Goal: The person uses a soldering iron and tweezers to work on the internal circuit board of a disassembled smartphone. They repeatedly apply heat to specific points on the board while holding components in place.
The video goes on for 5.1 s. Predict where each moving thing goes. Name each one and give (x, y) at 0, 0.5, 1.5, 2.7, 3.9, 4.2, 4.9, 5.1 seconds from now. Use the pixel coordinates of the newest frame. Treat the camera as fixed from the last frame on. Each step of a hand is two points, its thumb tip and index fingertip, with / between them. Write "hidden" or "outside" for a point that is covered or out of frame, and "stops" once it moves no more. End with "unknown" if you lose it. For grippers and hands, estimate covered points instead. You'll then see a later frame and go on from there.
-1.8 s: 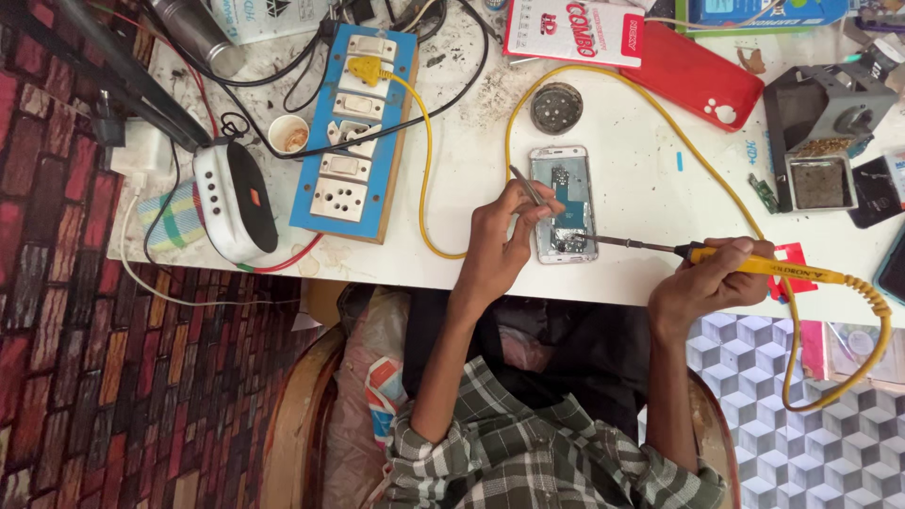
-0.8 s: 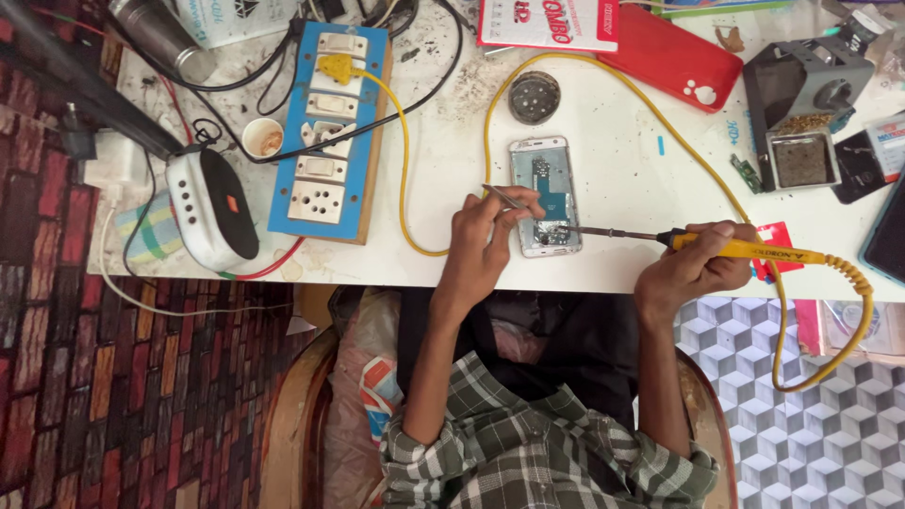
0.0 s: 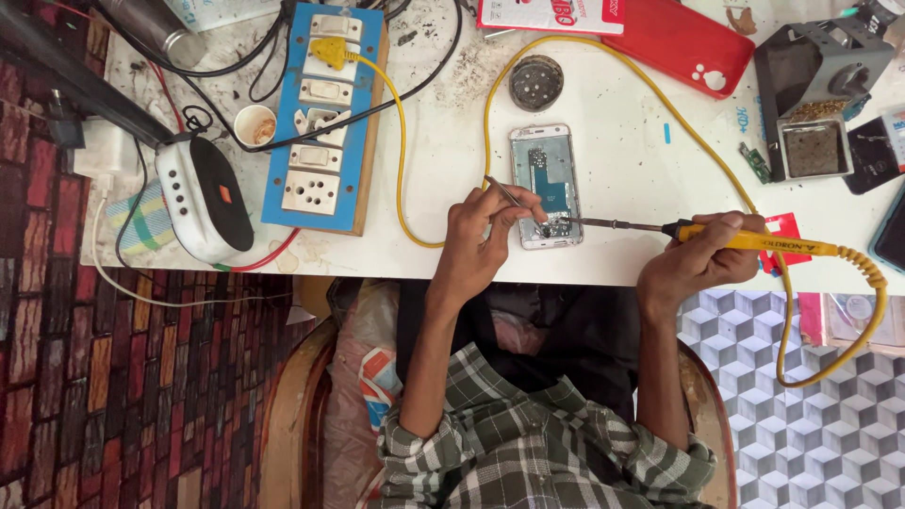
yellow soldering iron: (690, 232) (697, 235) (690, 235) (692, 271) (701, 335) (712, 302) (736, 286) (775, 293)
metal tweezers: (511, 198) (512, 197) (521, 170) (527, 183) (520, 186) stops
left hand: (522, 206)/(532, 196) (526, 203)/(531, 207) (530, 183)/(542, 185) (532, 194)/(543, 194) (529, 193)/(538, 202) stops
right hand: (742, 218)/(700, 231) (749, 223)/(705, 230) (744, 223)/(700, 229) (665, 285)/(711, 260) (666, 348)/(712, 356) (700, 347)/(732, 321) (733, 298)/(783, 299) (777, 307)/(819, 311)

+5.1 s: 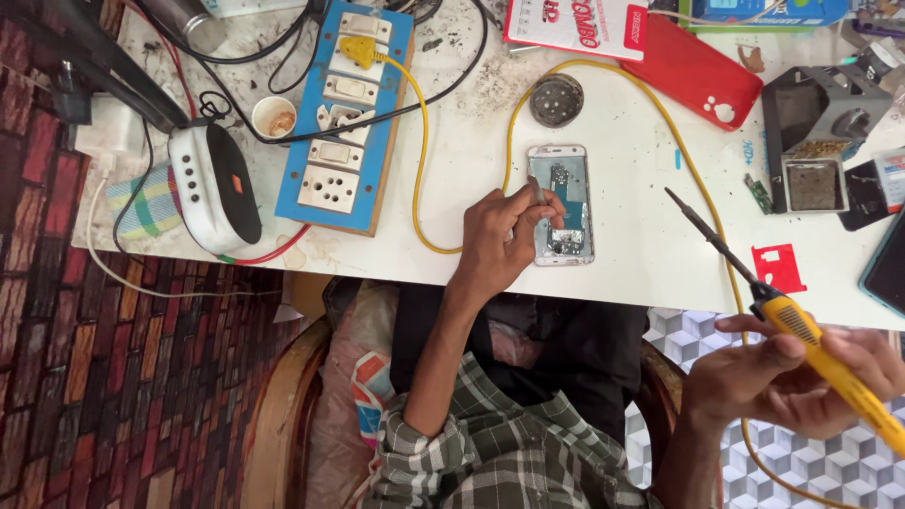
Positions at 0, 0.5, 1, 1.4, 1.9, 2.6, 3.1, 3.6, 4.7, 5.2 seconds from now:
yellow soldering iron: (786, 314) (753, 281) (695, 254) (726, 246) (711, 271) (717, 248) (713, 247) (717, 246) (679, 241) (693, 270)
right hand: (789, 327)/(827, 334) (800, 289)/(849, 287) (751, 253)/(773, 239) (785, 258)/(782, 248) (772, 279)/(794, 258) (786, 248)/(756, 245) (779, 245)/(762, 240) (785, 242)/(761, 240) (725, 219)/(717, 224) (733, 256)/(725, 266)

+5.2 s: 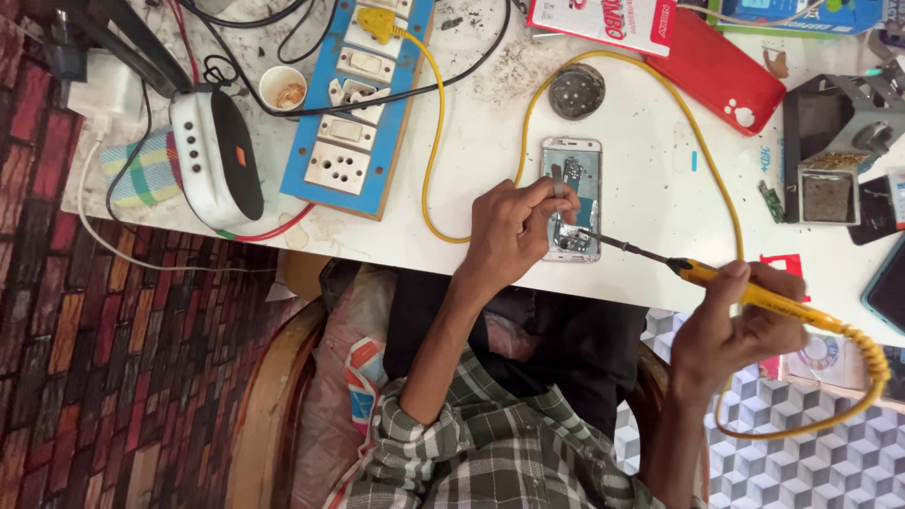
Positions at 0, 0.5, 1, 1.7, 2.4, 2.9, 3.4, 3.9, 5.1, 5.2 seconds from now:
yellow soldering iron: (701, 274) (686, 298) (682, 317) (669, 321) (667, 322) (664, 326) (643, 323) (607, 345) (610, 332) (608, 332)
metal tweezers: (559, 184) (553, 185) (554, 184) (554, 186) (554, 183) (555, 185) (553, 183) (542, 170) stops
left hand: (548, 198)/(568, 203) (549, 196)/(565, 206) (552, 193)/(568, 201) (559, 193)/(568, 205) (558, 190)/(569, 202) (565, 190)/(572, 203) (554, 194)/(571, 199) (550, 191)/(562, 197) (546, 186)/(562, 182) (547, 185)/(561, 186)
right hand: (744, 262)/(733, 272) (741, 306)/(704, 300) (739, 328)/(707, 321) (712, 330)/(695, 324) (706, 335)/(694, 330) (703, 339)/(692, 335) (664, 320)/(656, 332) (609, 345)/(615, 365) (598, 341)/(627, 338) (590, 351)/(618, 338)

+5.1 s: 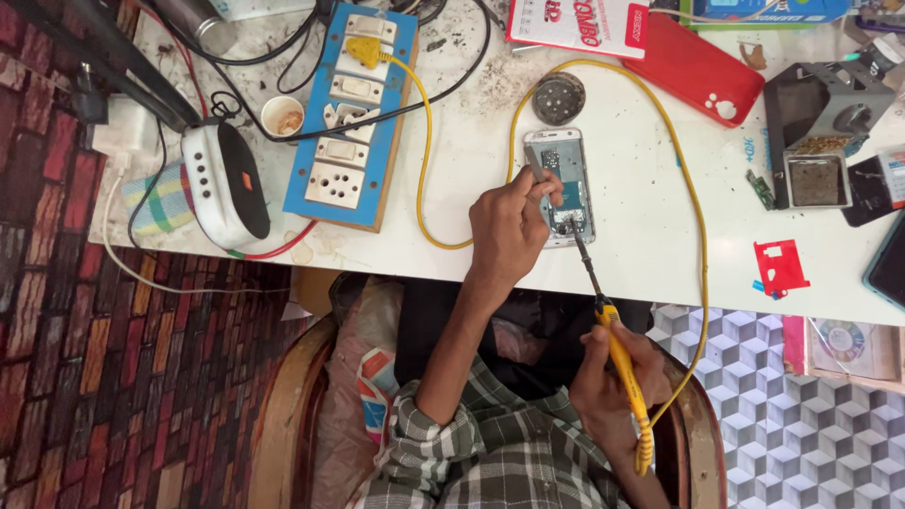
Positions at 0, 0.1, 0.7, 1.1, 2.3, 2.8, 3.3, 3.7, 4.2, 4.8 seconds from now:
yellow soldering iron: (611, 324) (609, 324) (592, 328) (613, 326) (686, 306) (678, 294) (683, 272) (685, 290) (751, 231) (699, 237)
right hand: (601, 333)/(628, 328) (593, 343)/(620, 329) (583, 326)/(603, 346) (616, 333)/(619, 323) (714, 310)/(709, 317) (712, 288)/(704, 296) (721, 269)/(709, 280) (722, 288)/(709, 298) (809, 235)/(768, 233) (751, 222)/(723, 236)

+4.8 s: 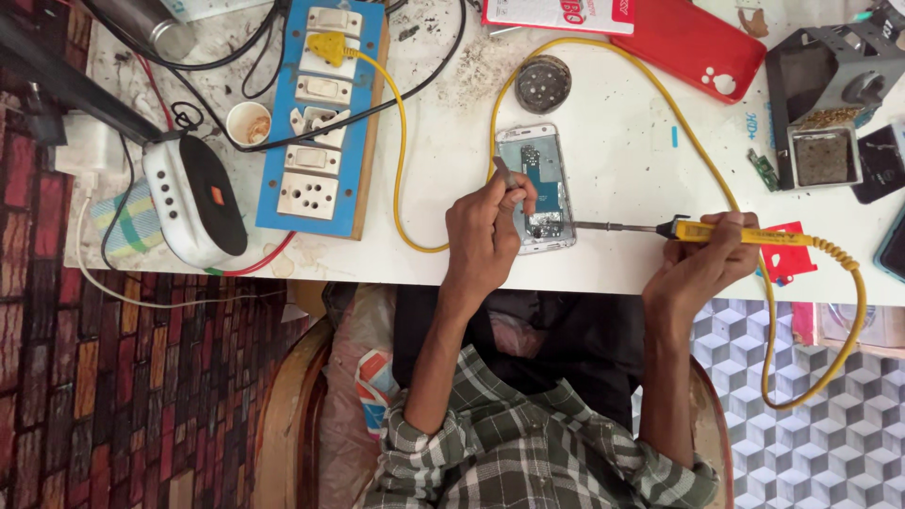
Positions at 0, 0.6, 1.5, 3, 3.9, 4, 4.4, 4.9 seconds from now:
right hand: (746, 214)/(718, 229) (743, 220)/(715, 232) (744, 220)/(714, 232) (747, 213)/(719, 226) (728, 211)/(703, 230) (726, 211)/(699, 230) (735, 210)/(704, 226) (734, 213)/(705, 229)

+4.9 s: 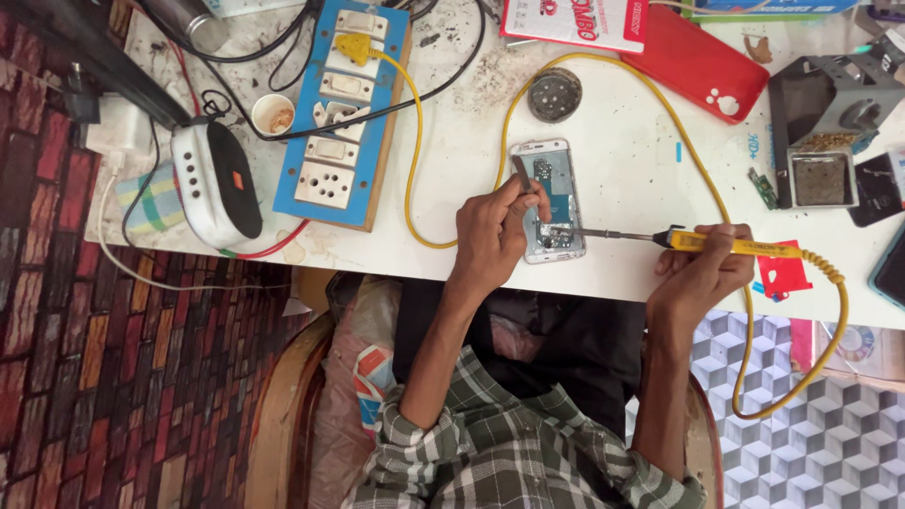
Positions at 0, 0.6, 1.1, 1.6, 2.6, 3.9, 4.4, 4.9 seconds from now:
yellow soldering iron: (687, 242) (695, 246) (696, 249) (694, 257) (651, 274) (679, 232) (702, 241) (747, 259)
metal tweezers: (523, 178) (524, 174) (524, 173) (525, 175) (531, 182) (500, 184) (513, 192) (503, 181)
opened white smartphone with exposed circuit board: (549, 201) (549, 201) (549, 201) (549, 201) (545, 201) (540, 206) (567, 208) (582, 205)
left hand: (528, 194)/(542, 195) (528, 188)/(539, 200) (529, 188)/(539, 199) (527, 191)/(538, 199) (526, 199)/(542, 198) (505, 230)/(513, 207) (518, 195)/(528, 203) (507, 174)/(527, 179)
right hand: (733, 224)/(705, 239) (743, 232)/(718, 243) (743, 239)/(720, 247) (745, 253)/(725, 258) (678, 260)/(678, 282) (710, 204)/(700, 230) (739, 217)/(720, 235) (806, 255)/(764, 264)

